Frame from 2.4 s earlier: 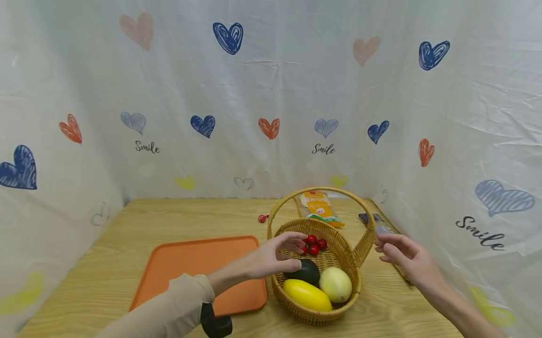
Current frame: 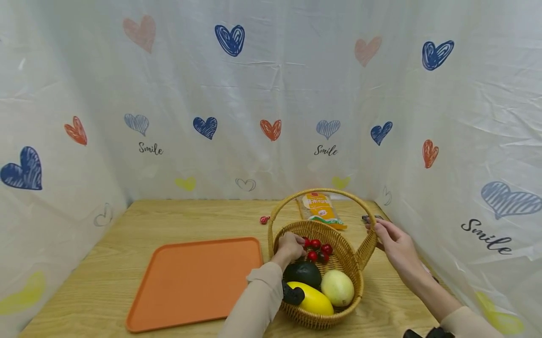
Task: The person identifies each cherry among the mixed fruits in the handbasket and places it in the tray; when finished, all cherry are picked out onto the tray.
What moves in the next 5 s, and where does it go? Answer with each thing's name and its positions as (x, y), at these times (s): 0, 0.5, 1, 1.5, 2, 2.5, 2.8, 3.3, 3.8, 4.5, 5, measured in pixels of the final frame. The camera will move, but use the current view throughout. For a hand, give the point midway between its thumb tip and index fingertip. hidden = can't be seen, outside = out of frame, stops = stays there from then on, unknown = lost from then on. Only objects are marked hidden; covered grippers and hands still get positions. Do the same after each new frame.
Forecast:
dark red cherry: hidden (315, 244) (318, 282) (284, 272) (253, 258) (246, 241) (245, 243) (243, 247) stops
left hand: (304, 250) (315, 248) (324, 282) (290, 272) (257, 255) (247, 239) (246, 241) (243, 246) (238, 236) (261, 258) (295, 271)

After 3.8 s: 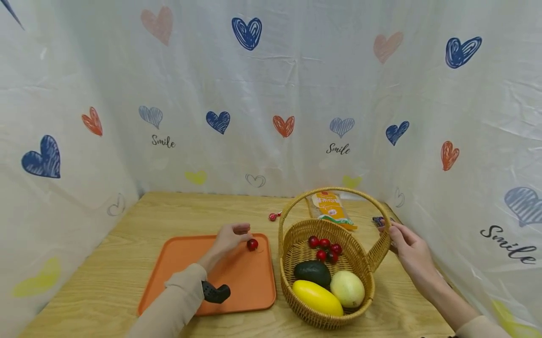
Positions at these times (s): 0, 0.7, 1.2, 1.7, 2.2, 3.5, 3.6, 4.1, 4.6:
red cherry: (313, 241) (313, 241) (313, 241) hidden hidden hidden hidden hidden (328, 237)
left hand: (248, 233) (271, 256) (306, 271) (329, 248) (333, 240) (319, 237) (319, 240) (320, 245) (329, 238)

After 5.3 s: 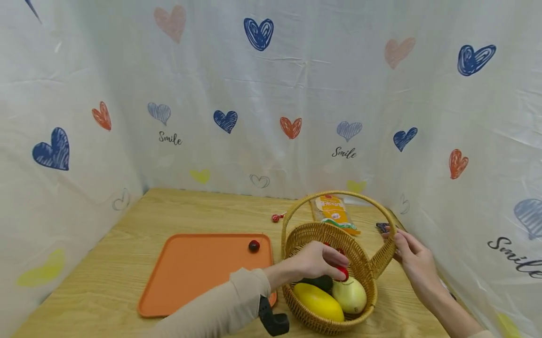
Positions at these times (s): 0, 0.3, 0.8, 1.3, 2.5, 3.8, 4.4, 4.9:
red cherry: (342, 273) (340, 293) (281, 267) (223, 237) (225, 241) stops
left hand: (347, 275) (343, 293) (282, 265) (222, 234) (222, 237) (301, 297) (337, 281) (348, 264)

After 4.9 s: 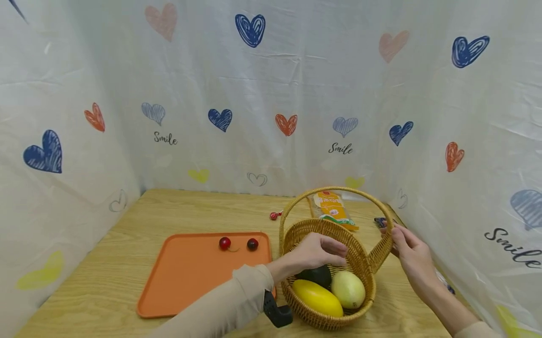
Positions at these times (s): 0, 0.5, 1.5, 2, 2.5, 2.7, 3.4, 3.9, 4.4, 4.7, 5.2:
red cherry: (327, 258) (327, 258) (327, 258) (327, 258) (327, 258) (338, 266) (338, 248) (337, 250) (339, 271) (332, 292) (284, 266)
left hand: (346, 260) (341, 237) (329, 238) (327, 251) (336, 261) (339, 265) (336, 251) (342, 246) (349, 270) (342, 288) (291, 258)

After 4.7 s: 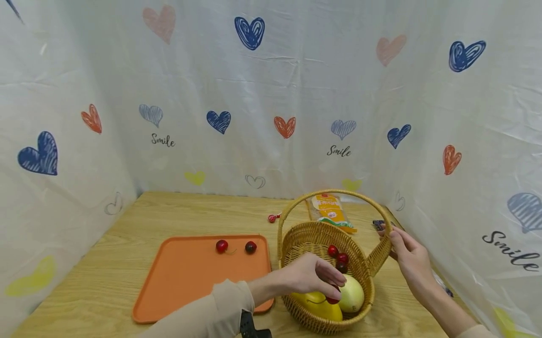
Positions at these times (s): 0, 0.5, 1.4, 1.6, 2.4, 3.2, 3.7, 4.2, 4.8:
red cherry: (333, 297) (284, 269) (185, 234) (181, 238) (182, 248) stops
left hand: (341, 292) (290, 261) (187, 225) (181, 230) (183, 242) (205, 228) (253, 247) (295, 285) (305, 278)

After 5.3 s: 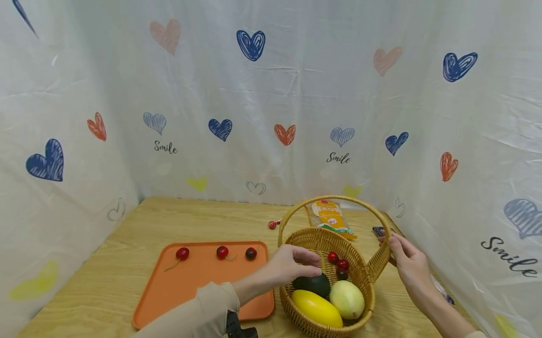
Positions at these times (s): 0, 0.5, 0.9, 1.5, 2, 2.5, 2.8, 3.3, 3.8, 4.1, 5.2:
dark red cherry: (342, 275) (342, 275) (342, 275) (342, 275) (342, 275) (342, 275) (342, 271) (343, 264) (343, 258) (343, 253) (351, 300)
left hand: (320, 269) (343, 255) (337, 242) (333, 240) (339, 247) (339, 251) (344, 260) (346, 265) (344, 256) (344, 252) (351, 295)

